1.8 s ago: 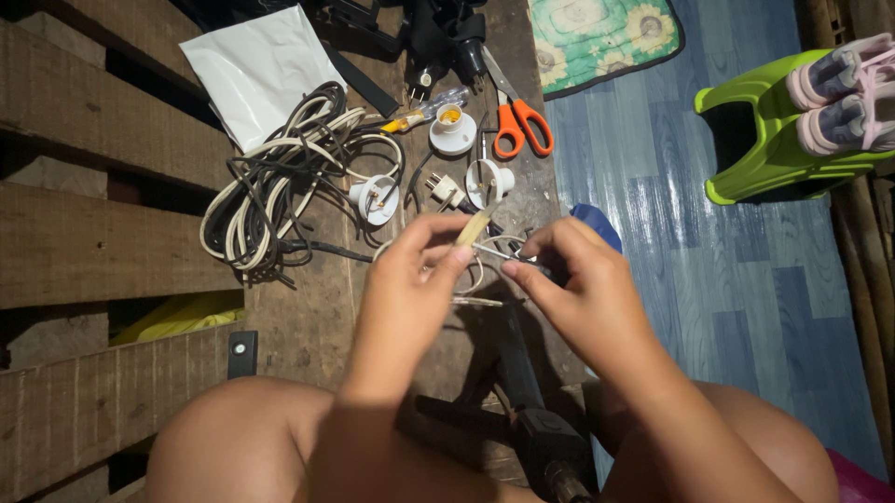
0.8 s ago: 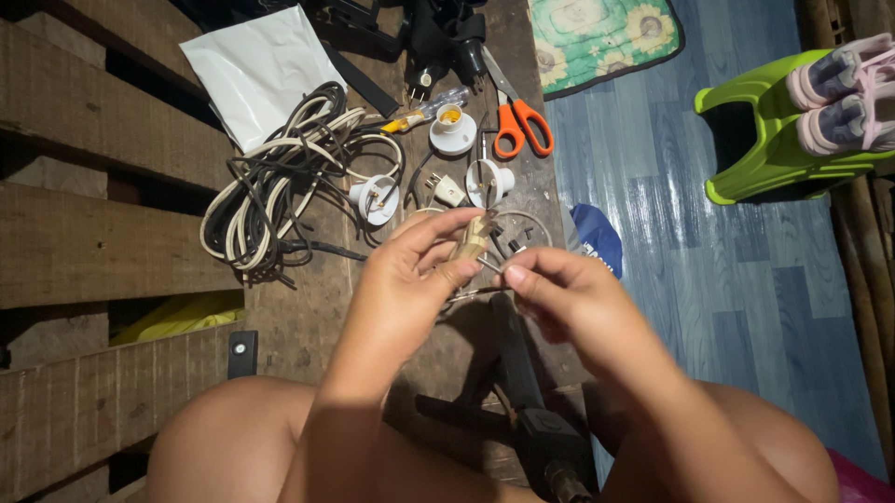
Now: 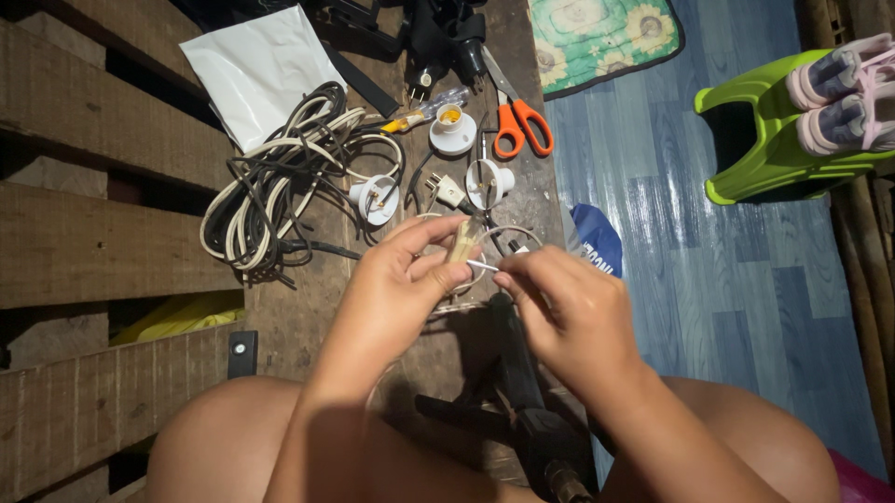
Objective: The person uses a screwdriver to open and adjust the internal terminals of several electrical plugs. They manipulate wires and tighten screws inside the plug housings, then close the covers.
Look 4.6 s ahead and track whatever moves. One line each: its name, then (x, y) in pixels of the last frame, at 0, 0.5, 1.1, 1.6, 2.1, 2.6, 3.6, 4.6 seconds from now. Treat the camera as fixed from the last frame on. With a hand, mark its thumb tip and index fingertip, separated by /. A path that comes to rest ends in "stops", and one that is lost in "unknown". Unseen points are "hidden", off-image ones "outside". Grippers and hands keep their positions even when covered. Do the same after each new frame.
black-handled screwdriver: (499, 271) (498, 284) (503, 262) (538, 236) (569, 213) (588, 203) (589, 197) (581, 198)
beige plug with long pale cord: (463, 246) (472, 256) (453, 237) (478, 239) (484, 231) (250, 167) (295, 99) (320, 166)
white plug with short black wire: hidden hidden hidden hidden hidden (398, 279) (398, 279) (450, 245)
left hand: (467, 267)/(467, 221) (477, 287)/(484, 233) (456, 261)/(454, 217) (498, 267)/(484, 212) (504, 248)/(482, 192) (231, 171)/(262, 144) (308, 109)/(298, 55) (452, 270)/(432, 247)
right hand: (504, 283)/(510, 273) (510, 286)/(505, 294) (512, 279)/(516, 259) (536, 266)/(532, 275) (581, 220)/(576, 229) (600, 208)/(592, 219) (602, 204)/(594, 213) (588, 208)/(583, 215)

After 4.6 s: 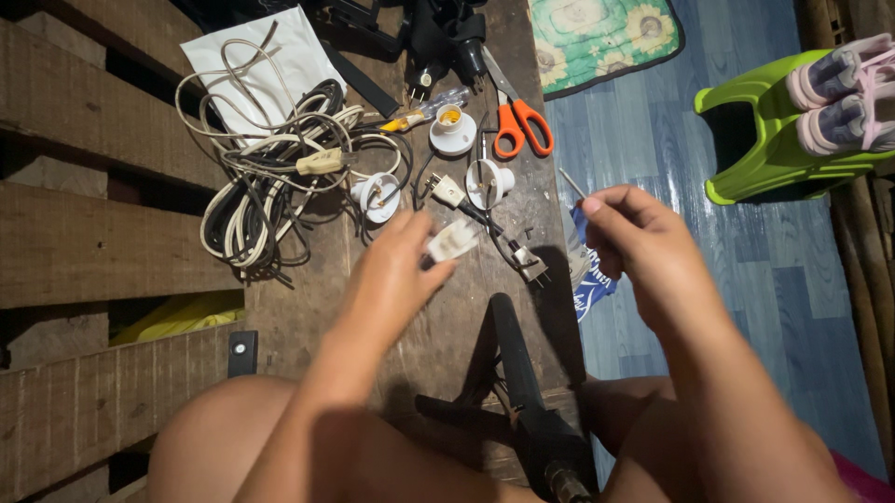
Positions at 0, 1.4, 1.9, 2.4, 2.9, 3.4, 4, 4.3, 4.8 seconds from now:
black-handled screwdriver: (582, 196) (531, 224) (534, 231) (535, 231) (535, 224) (523, 228) (540, 224) (558, 208) (565, 201)
white plug with short black wire: (450, 242) (483, 246) (475, 234) (489, 231) (489, 219) (496, 224) (470, 209) (464, 209) (452, 204)
left hand: (452, 267)/(432, 244) (493, 273)/(473, 243) (466, 245)/(474, 222) (483, 248)/(490, 218) (480, 236)/(484, 208) (496, 250)/(492, 223) (455, 220)/(459, 198) (446, 220)/(454, 201) (439, 210)/(449, 192)
right hand: (589, 205)/(584, 212) (511, 241)/(508, 245) (507, 234)/(508, 225) (514, 231)/(515, 219) (520, 226)/(523, 214) (514, 236)/(530, 219) (524, 234)/(530, 230) (530, 218)/(549, 218) (542, 210)/(549, 211)

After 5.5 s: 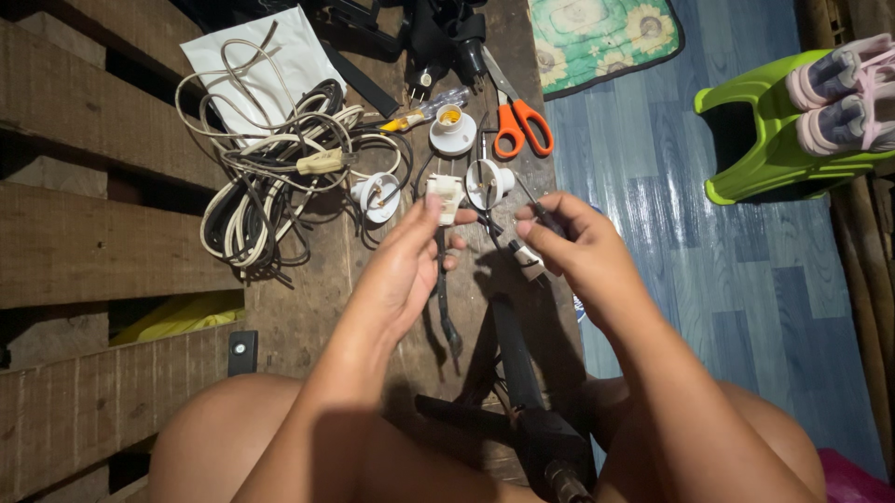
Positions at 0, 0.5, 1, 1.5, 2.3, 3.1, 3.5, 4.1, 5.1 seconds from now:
black-handled screwdriver: (541, 214) (497, 233) (501, 239) (501, 239) (500, 236) (508, 235) (507, 233) (509, 235) (539, 248)
white plug with short black wire: (445, 198) (455, 205) (467, 212) (461, 212) (453, 207) (458, 208) (456, 207) (462, 208) (479, 224)
left hand: (432, 199)/(458, 199) (435, 207)/(464, 205) (453, 220)/(465, 204) (446, 217)/(462, 205) (446, 215)/(462, 222) (443, 217)/(448, 212) (443, 215)/(447, 212) (453, 219)/(449, 216) (468, 243)/(480, 223)
right hand: (524, 227)/(525, 219) (500, 244)/(500, 230) (501, 244)/(503, 233) (500, 249)/(513, 236) (506, 251)/(514, 235) (514, 251)/(516, 228) (514, 250)/(516, 227) (511, 249)/(520, 233) (538, 262)/(545, 245)

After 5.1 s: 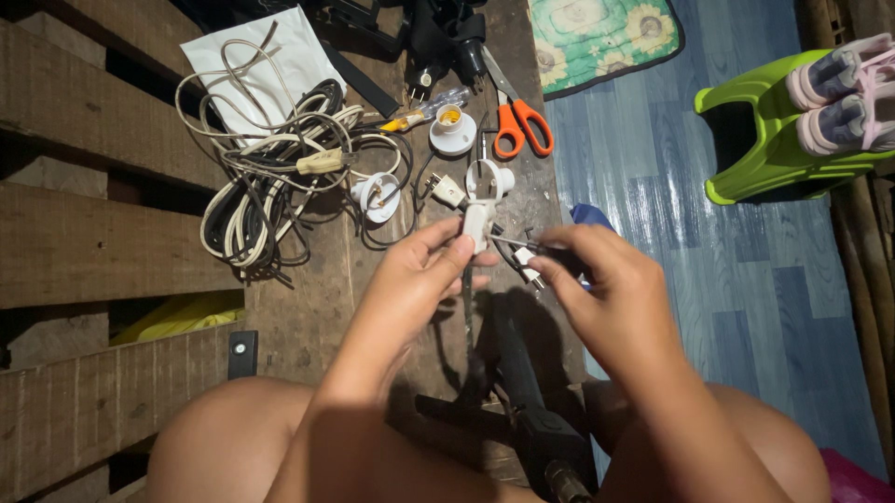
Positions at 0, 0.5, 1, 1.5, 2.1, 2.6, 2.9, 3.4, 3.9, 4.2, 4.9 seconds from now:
black-handled screwdriver: (538, 249) (535, 235) (533, 241) (526, 244) (504, 248) (501, 241) (496, 250) (501, 239) (500, 241) (499, 248) (496, 248)
white plug with short black wire: (478, 225) (474, 209) (474, 204) (474, 213) (454, 215) (448, 213) (442, 215) (446, 210) (447, 209) (449, 214) (444, 216)
left hand: (468, 244)/(480, 223) (464, 224)/(475, 202) (456, 216)/(483, 211) (462, 226)/(470, 205) (444, 231)/(445, 209) (440, 232)/(445, 209) (437, 241)/(434, 205) stops
right hand: (538, 263)/(545, 245) (574, 238)/(554, 220) (548, 252)/(548, 246) (537, 258)/(543, 239) (515, 264)/(523, 238) (517, 252)/(516, 241) (497, 267)/(510, 247) (504, 262)/(507, 237) (519, 242)/(505, 234) (502, 264)/(517, 248) (495, 260)/(497, 245)

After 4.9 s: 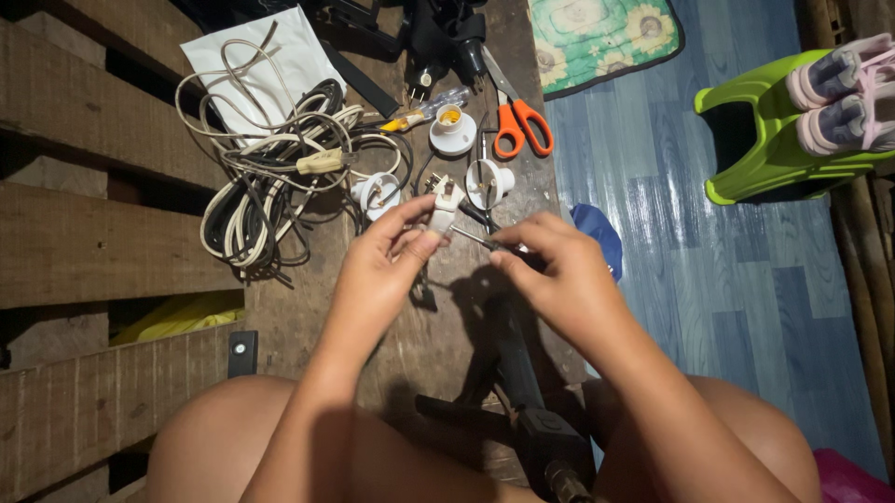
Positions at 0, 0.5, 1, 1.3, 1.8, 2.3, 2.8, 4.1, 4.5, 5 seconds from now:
black-handled screwdriver: (495, 247) (502, 245) (502, 229) (496, 239) (496, 241) (496, 239) (513, 238) (486, 219) (498, 235) (508, 233)
white plug with short black wire: (443, 215) (450, 213) (446, 208) (443, 208) (446, 211) (446, 211) (479, 232) (450, 228) (461, 229) (455, 224)
left hand: (436, 237)/(438, 200) (440, 229)/(442, 207) (430, 221)/(436, 214) (427, 224)/(430, 216) (432, 226)/(435, 216) (433, 228)/(434, 218) (461, 249)/(463, 241) (432, 237)/(444, 216) (445, 246)/(457, 225) (435, 236)/(454, 223)
right hand: (494, 259)/(497, 244) (502, 261)/(512, 239) (500, 240)/(498, 221) (497, 250)/(500, 234) (493, 251)/(496, 231) (494, 254)/(503, 236) (473, 246)/(473, 231) (490, 229)/(495, 239) (465, 250)/(479, 244) (483, 246)/(492, 243)

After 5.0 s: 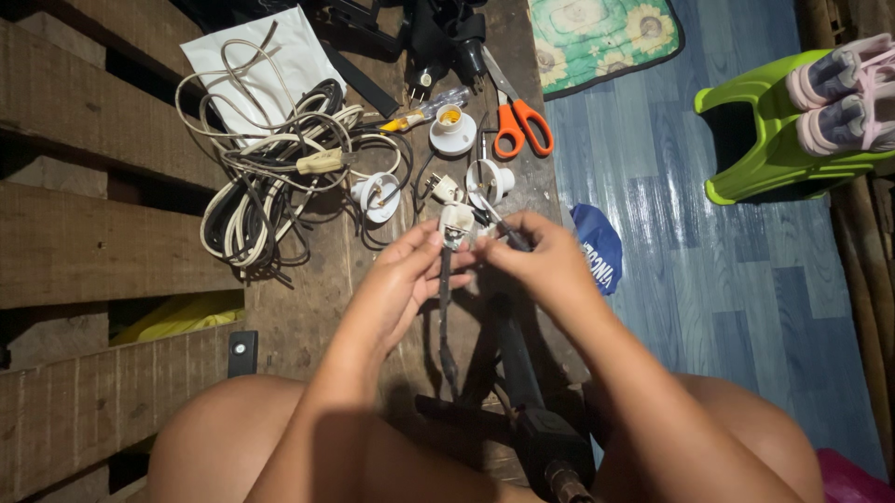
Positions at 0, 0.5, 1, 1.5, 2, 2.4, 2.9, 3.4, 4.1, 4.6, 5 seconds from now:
black-handled screwdriver: (508, 232) (506, 253) (491, 235) (483, 244) (492, 246) (496, 239) (520, 237) (499, 216) (537, 226) (513, 220) hidden
white plug with short black wire: (454, 224) (442, 215) (428, 200) (437, 195) (448, 198) (460, 199) (478, 196) (451, 167) (503, 185) (487, 179) (501, 196)
small white plug cover: (480, 247) (492, 260) (468, 256) (468, 256) (468, 256) (468, 256) (468, 256) (468, 256) hidden hidden hidden
left hand: (435, 235)/(454, 223) (422, 226)/(439, 212) (411, 217)/(430, 206) (417, 213)/(447, 208) (432, 216)/(444, 197) (444, 216)/(457, 197) (462, 216)/(475, 195) (429, 195)/(465, 176) (476, 213)/(509, 205) (460, 206)/(492, 202) (471, 212)/(498, 211)
right hand: (483, 245)/(492, 242) (487, 272)/(512, 255) (491, 251)/(493, 233) (484, 257)/(487, 242) (505, 247)/(489, 271) (503, 252)/(515, 244) (530, 251)/(539, 247) (511, 231)/(530, 239) (555, 235)/(572, 245) (537, 253)/(533, 245) (542, 269)/(543, 241)

